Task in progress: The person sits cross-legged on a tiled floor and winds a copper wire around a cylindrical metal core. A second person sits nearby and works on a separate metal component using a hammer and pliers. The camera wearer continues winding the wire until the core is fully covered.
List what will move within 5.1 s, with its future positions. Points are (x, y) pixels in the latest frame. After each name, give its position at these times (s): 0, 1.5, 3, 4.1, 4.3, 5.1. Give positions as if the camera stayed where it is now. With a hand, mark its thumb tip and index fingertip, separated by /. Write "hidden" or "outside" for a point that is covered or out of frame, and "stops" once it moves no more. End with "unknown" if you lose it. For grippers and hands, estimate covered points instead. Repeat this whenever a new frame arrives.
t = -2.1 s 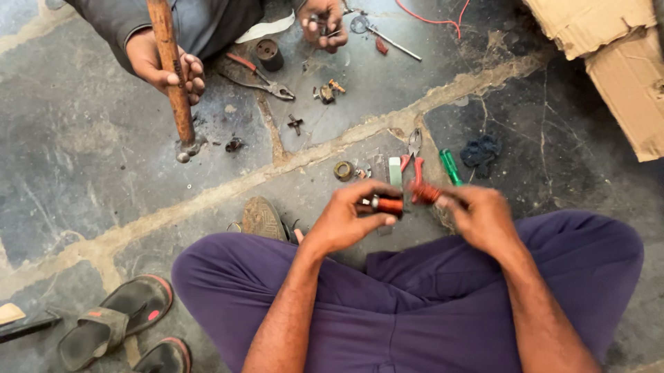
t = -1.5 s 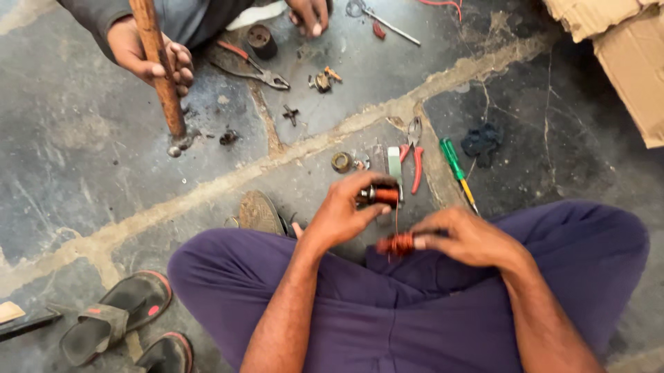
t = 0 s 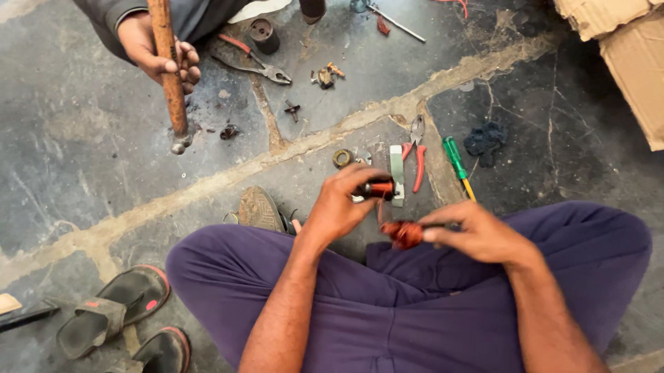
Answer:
cylindrical metal core with copper winding: (380, 190) (402, 200) (417, 212) (418, 196) (383, 178) (391, 176)
bundle of copper wire: (405, 234) (421, 214) (457, 163) (444, 193) (390, 233) (408, 207)
left hand: (379, 201)/(386, 174) (407, 218)/(411, 188) (406, 225)/(423, 195) (411, 214)/(420, 181) (380, 189)/(385, 162) (389, 192)/(392, 161)
right hand: (432, 237)/(421, 224) (437, 218)/(431, 207) (473, 176)/(473, 164) (458, 199)/(451, 185) (418, 234)/(414, 220) (431, 214)/(432, 202)

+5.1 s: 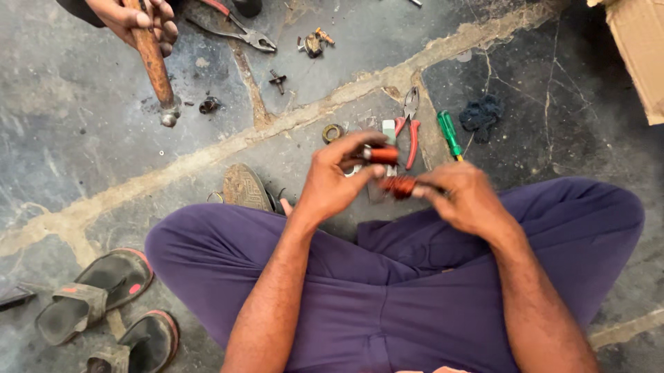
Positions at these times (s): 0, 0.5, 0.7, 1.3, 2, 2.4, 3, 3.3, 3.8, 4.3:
cylindrical metal core with copper winding: (382, 154) (375, 153) (395, 187) (396, 177) (383, 161) (394, 168) (402, 180) (385, 166) (415, 201) (396, 200)
bundle of copper wire: (398, 186) (393, 189) (418, 165) (425, 162) (410, 164) (410, 189) (461, 141) (449, 146) (449, 145) (406, 231)
left hand: (379, 171)/(382, 138) (373, 169)/(376, 134) (385, 199)/(396, 166) (387, 192)/(395, 159) (387, 177)/(384, 141) (394, 181)/(391, 146) (394, 177)/(412, 156) (385, 167)/(396, 145) (421, 216)/(426, 181) (398, 182)/(393, 183)
right hand: (422, 193)/(422, 181) (421, 196)/(417, 182) (435, 169)/(430, 159) (441, 170)/(430, 168) (421, 173)/(412, 168) (396, 198)/(395, 173) (484, 144)/(454, 139) (467, 152)/(444, 145) (444, 154)/(457, 131) (413, 231)/(400, 217)

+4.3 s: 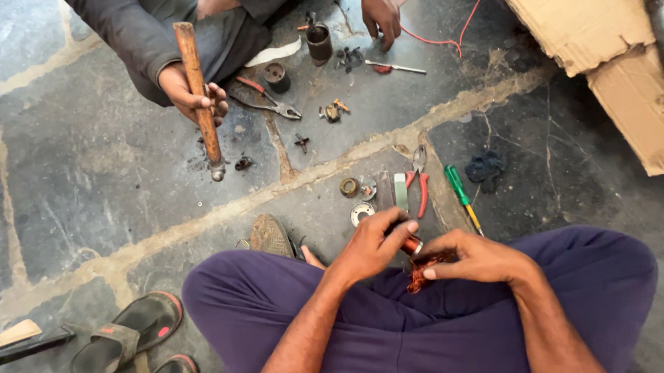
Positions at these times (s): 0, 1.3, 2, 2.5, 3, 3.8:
cylindrical metal core with copper winding: (409, 242) (370, 195) (399, 224) (394, 238) (367, 199) (421, 260)
bundle of copper wire: (421, 274) (437, 226) (415, 251) (456, 248) (450, 218) (451, 190)
left hand: (410, 225)/(406, 226) (369, 190)/(362, 185) (394, 212)/(397, 205) (400, 211)/(400, 229) (351, 179)/(370, 191) (433, 263)/(431, 257)
right hand: (428, 274)/(415, 260) (449, 230)/(429, 213) (423, 255)/(411, 233) (474, 234)/(439, 241) (470, 209)/(437, 203) (463, 189)/(460, 173)

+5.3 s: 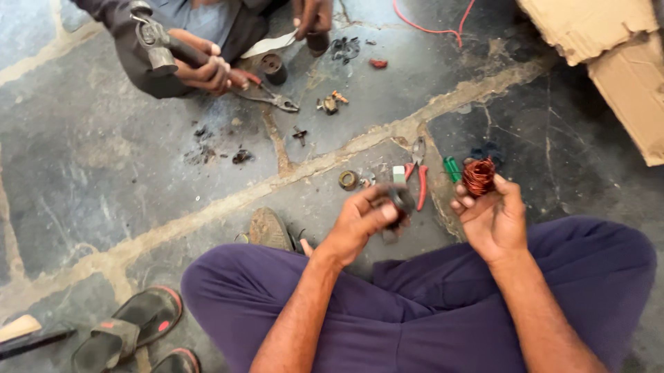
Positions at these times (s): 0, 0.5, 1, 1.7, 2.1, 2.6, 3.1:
cylindrical metal core with copper winding: (396, 204) (396, 199) (380, 196) (389, 267) stops
bundle of copper wire: (478, 176) (517, 168) (566, 163) (480, 184) (408, 211) (357, 202) (400, 240)
left hand: (391, 211)/(402, 191) (383, 194)/(387, 186) (360, 189)/(374, 186) (418, 237)/(397, 194) (416, 220)/(397, 193) (373, 198)/(351, 186) (394, 217)/(396, 223)
right hand: (499, 177)/(470, 166) (533, 174)/(512, 167) (584, 173)/(560, 164) (495, 192)/(487, 168) (448, 211)/(421, 187) (385, 241)/(382, 234) (411, 217)/(409, 217)

